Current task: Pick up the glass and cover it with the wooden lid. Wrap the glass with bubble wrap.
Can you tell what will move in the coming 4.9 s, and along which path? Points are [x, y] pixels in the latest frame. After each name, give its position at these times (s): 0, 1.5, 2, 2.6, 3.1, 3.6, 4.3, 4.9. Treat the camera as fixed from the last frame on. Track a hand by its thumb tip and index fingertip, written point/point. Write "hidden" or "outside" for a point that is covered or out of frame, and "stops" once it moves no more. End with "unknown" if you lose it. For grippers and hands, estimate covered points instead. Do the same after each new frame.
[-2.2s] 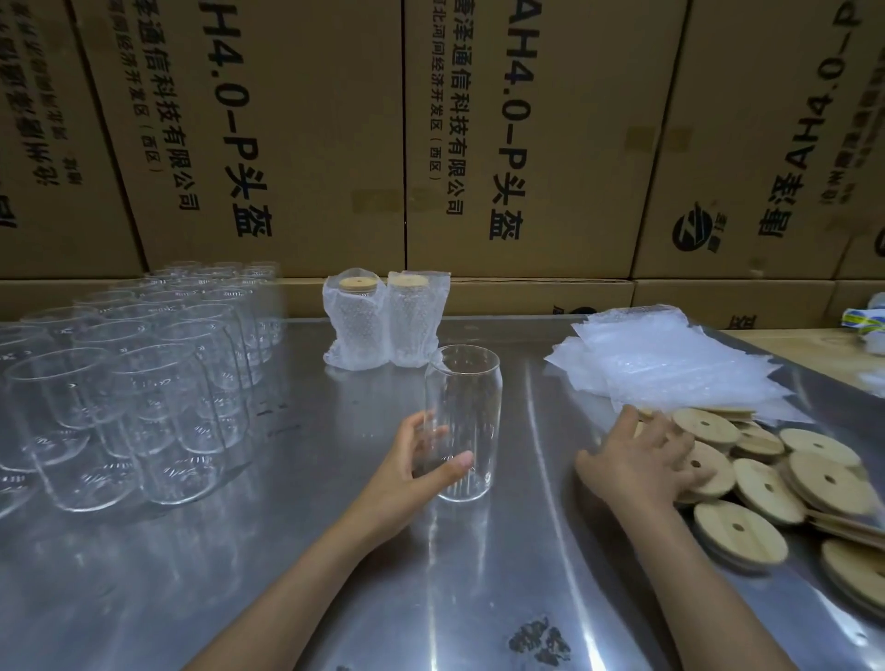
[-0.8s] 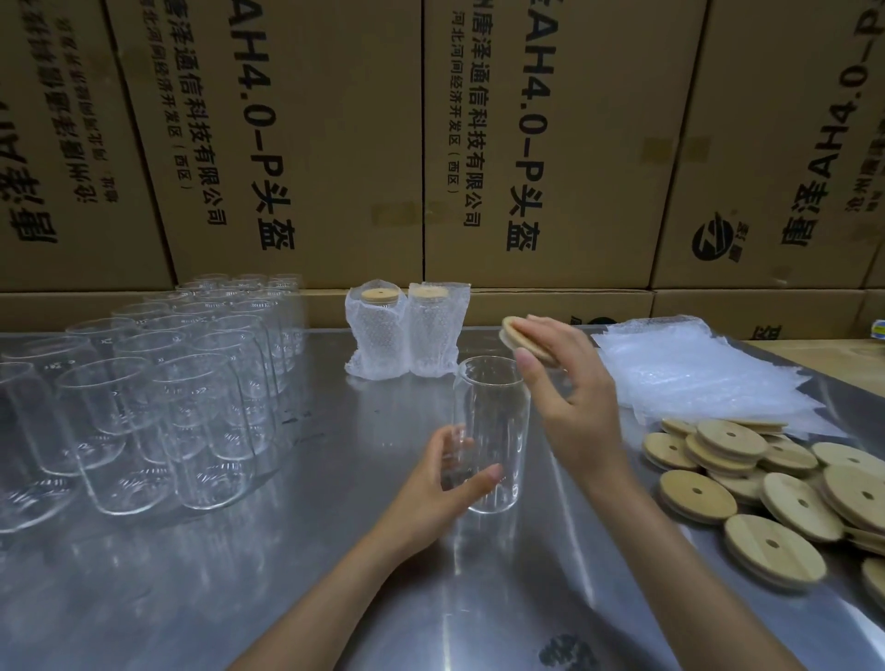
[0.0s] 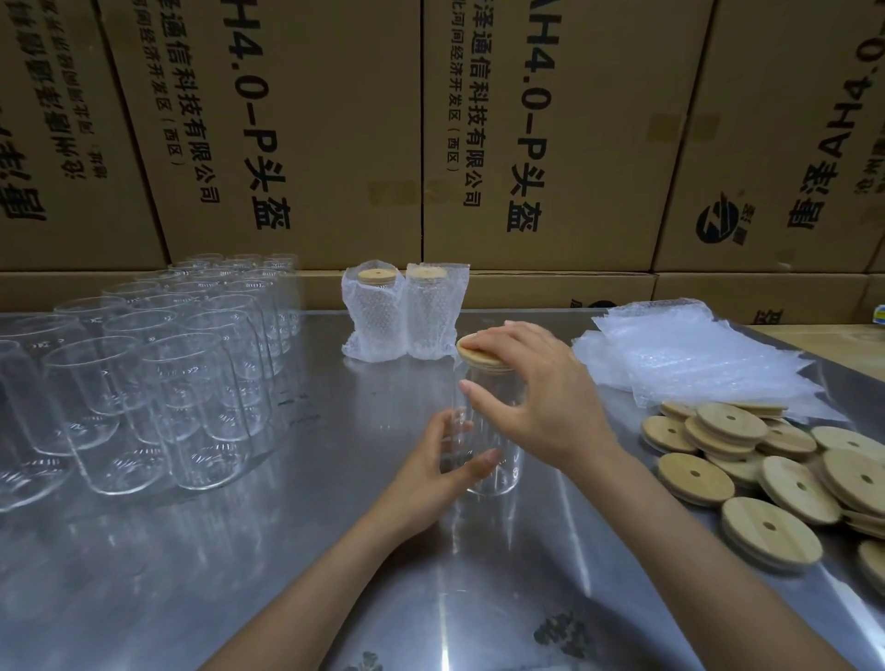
clear drinking glass: [489, 422] [493, 417] [493, 417] [490, 420] [490, 416] [520, 408] [509, 407] [495, 409]
round wooden lid: [487, 351] [497, 350] [497, 350] [497, 350] [493, 346] [542, 340] [568, 354] [561, 386]
bubble wrap pouch: hidden [660, 352] [564, 297] [436, 362] [347, 349] [368, 420] [367, 421] [363, 440]
left hand: [501, 452]/[474, 410] [499, 446]/[474, 407] [498, 451]/[467, 394] [394, 374]/[397, 356] [307, 344]/[285, 360] [397, 455]/[384, 412] [387, 455]/[396, 473] [409, 444]/[409, 451]
right hand: [466, 380]/[466, 347] [636, 380]/[650, 375] [613, 303]/[602, 298] [519, 342]/[549, 301] [463, 398]/[498, 320] [505, 376]/[548, 331] [555, 350]/[548, 358] [543, 370]/[527, 378]

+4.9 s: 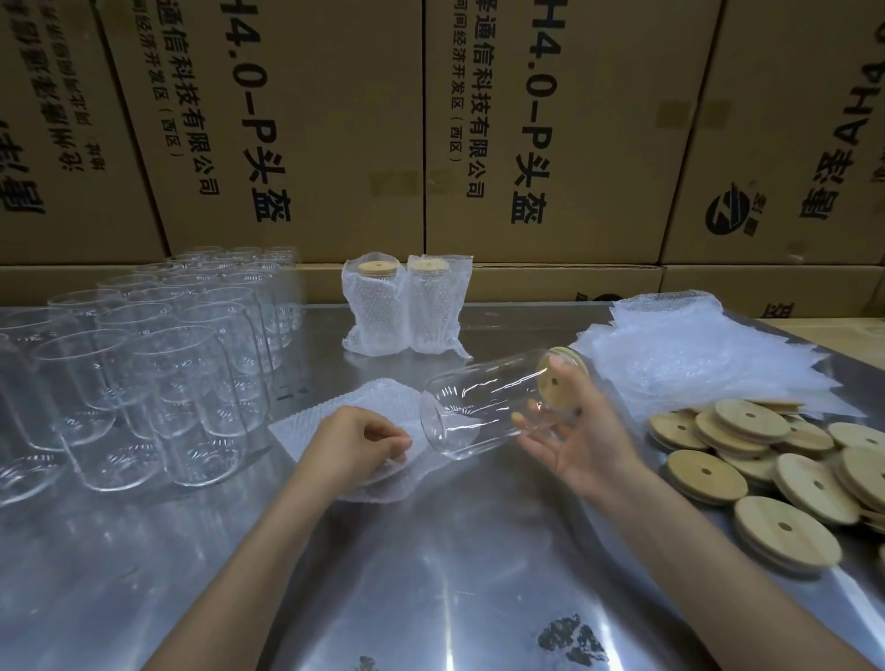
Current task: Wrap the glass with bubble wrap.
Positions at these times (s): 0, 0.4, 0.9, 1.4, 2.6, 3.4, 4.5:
clear drinking glass: [498, 404] [485, 411] [445, 434] [462, 414] [481, 386] [530, 398] [478, 401]
round wooden lid: [567, 380] [558, 392] [520, 425] [549, 428] [544, 364] [587, 335] [482, 337]
bubble wrap pouch: [362, 436] [386, 426] [383, 441] [439, 406] [460, 396] [512, 398] [472, 393]
left hand: [410, 440]/[410, 447] [402, 401]/[407, 391] [501, 422]/[515, 398] [372, 352]/[365, 363] [437, 406]/[438, 368] [525, 462]/[508, 406] [521, 419]/[476, 341]
right hand: [548, 364]/[531, 372] [527, 373]/[541, 363] [491, 401]/[475, 404] [521, 390]/[496, 385] [581, 342]/[567, 339] [563, 337]/[516, 334] [436, 464]/[464, 389]

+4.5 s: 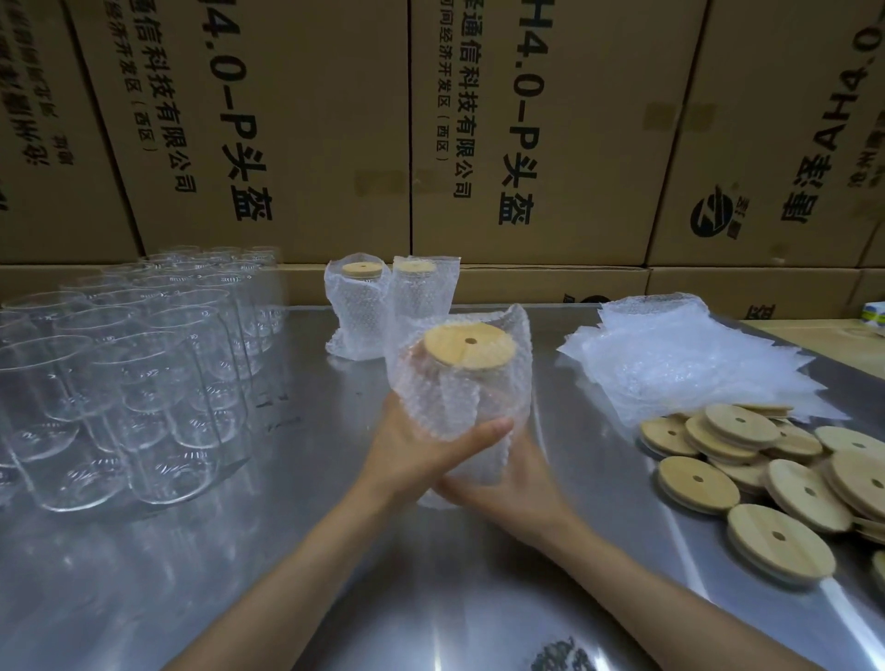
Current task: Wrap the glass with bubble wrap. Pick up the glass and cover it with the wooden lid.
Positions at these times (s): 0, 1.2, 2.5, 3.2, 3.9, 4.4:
clear drinking glass: [466, 412] [472, 307] [464, 311] stops
round wooden lid: [470, 344] [471, 266] stops
bubble wrap pouch: [460, 404] [472, 307] [464, 311] stops
clear drinking glass: hidden hidden hidden outside outside [152, 586]
left hand: [512, 431]/[464, 348] [391, 344]/[351, 316] [424, 426]/[370, 367] [246, 393]/[248, 351] outside [297, 452]/[280, 393]
right hand: [422, 478]/[451, 397] [447, 327]/[487, 310] [464, 398]/[460, 400] [446, 474]/[448, 484] [446, 473]/[446, 484] [368, 532]/[399, 438]

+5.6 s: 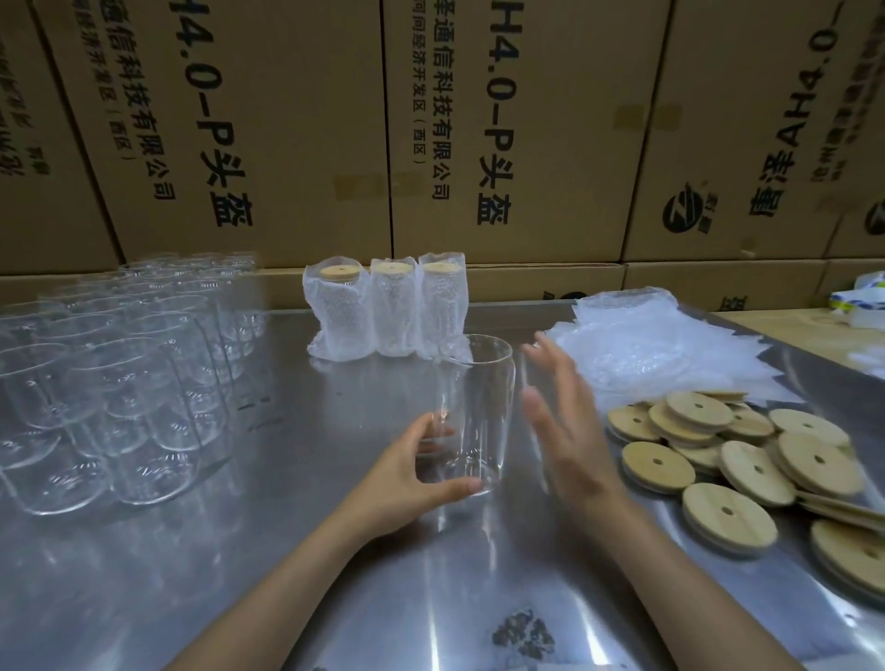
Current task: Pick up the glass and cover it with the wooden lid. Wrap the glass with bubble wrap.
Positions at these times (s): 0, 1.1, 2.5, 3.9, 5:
clear drinking glass: [474, 415] [474, 418] [470, 422] [467, 421] [491, 404]
round wooden lid: [698, 408] [563, 347] [466, 348] hidden [511, 337]
bubble wrap pouch: hidden hidden hidden [471, 290] [369, 426]
left hand: [487, 490]/[457, 415] [484, 488]/[458, 422] [485, 485]/[459, 420] [413, 376]/[336, 309] [284, 396]/[290, 396]
right hand: [521, 385]/[532, 330] [536, 346]/[547, 328] [490, 346]/[463, 330] [525, 328]/[523, 327] [473, 372]/[524, 326]

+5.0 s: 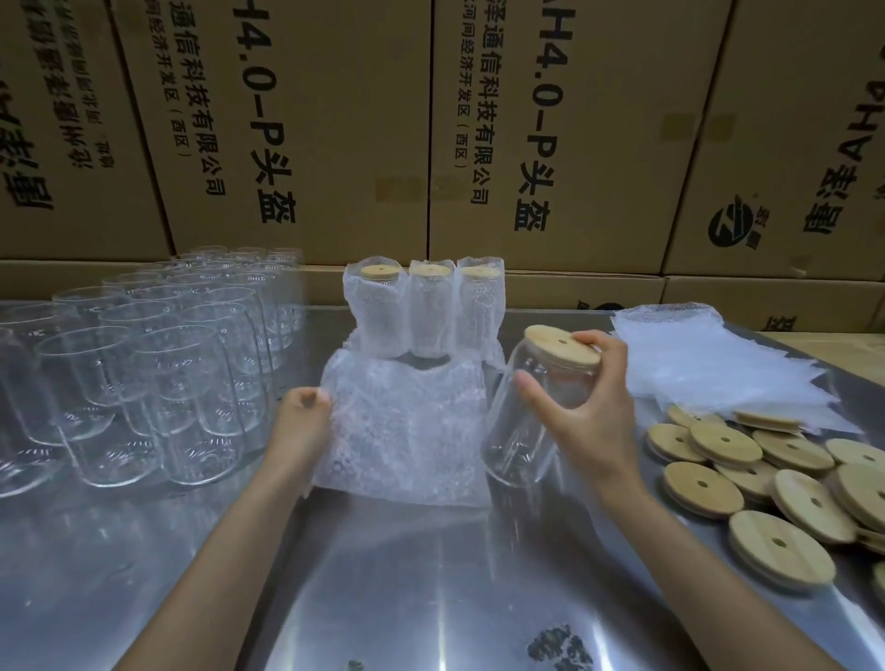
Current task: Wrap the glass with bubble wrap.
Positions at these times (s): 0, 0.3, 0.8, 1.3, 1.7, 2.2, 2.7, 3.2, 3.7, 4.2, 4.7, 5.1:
clear drinking glass: [535, 412] [571, 390] [551, 398] [529, 403] [505, 410] [475, 416] [488, 414] [477, 422] [467, 436] [425, 365] [504, 395] [521, 414]
round wooden lid: [561, 346] [638, 354] [590, 352] [594, 371] [572, 400] [549, 419] [559, 429] [547, 433] [537, 435] [467, 316] [571, 356] [560, 352]
bubble wrap pouch: [404, 426] [418, 451] [371, 451] [367, 454] [370, 439] [397, 399] [437, 398] [455, 410] [467, 425] [425, 368] [497, 392] [523, 408]
left hand: [325, 390]/[329, 391] [344, 414]/[362, 376] [480, 458]/[437, 459] [443, 446]/[445, 456] [430, 400]/[433, 406] [491, 421]/[495, 406] [355, 351]/[312, 328] [419, 389]/[431, 401] [446, 413]/[431, 389] [380, 362]/[410, 358] [484, 412]/[466, 377] [520, 475]/[482, 389]
right hand: [518, 379]/[571, 335] [593, 341]/[642, 341] [540, 365]/[591, 326] [566, 355]/[566, 360] [547, 375]/[545, 374] [526, 385]/[514, 396] [542, 386]/[519, 400] [521, 392]/[514, 402] [513, 391]/[484, 398] [529, 383]/[511, 373] [533, 370]/[477, 361] [527, 378]/[505, 354]

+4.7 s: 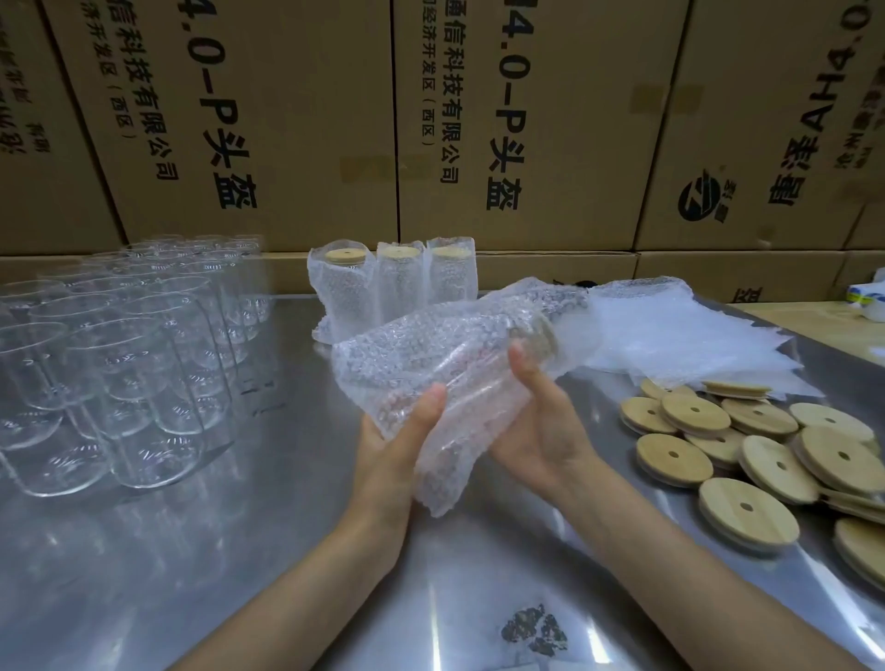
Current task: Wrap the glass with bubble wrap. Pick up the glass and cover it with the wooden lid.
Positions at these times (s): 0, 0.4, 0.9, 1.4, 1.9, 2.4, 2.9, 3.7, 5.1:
clear drinking glass: [470, 376] [488, 395] [454, 417] [438, 396] [575, 316] [523, 302] [494, 298] stops
round wooden lid: [535, 332] [525, 328] [452, 352] [435, 330] [585, 276] [527, 258] [493, 255] stops
bubble wrap pouch: [463, 374] [491, 388] [454, 403] [436, 375] [569, 312] [524, 294] [496, 292] stops
left hand: [450, 395]/[433, 360] [489, 457]/[450, 371] [495, 435]/[472, 361] [481, 412]/[379, 313] [356, 379]/[323, 352] [351, 338]/[316, 321] [354, 335]/[325, 312] [346, 352]/[342, 343] [182, 411]/[195, 321]
right hand: [498, 348]/[443, 342] [493, 357]/[472, 334] [443, 432]/[445, 338] [407, 448]/[435, 382] [527, 327]/[581, 325] [498, 307]/[547, 300] [469, 310]/[510, 290] [485, 337]/[510, 331] [462, 416]/[460, 407]

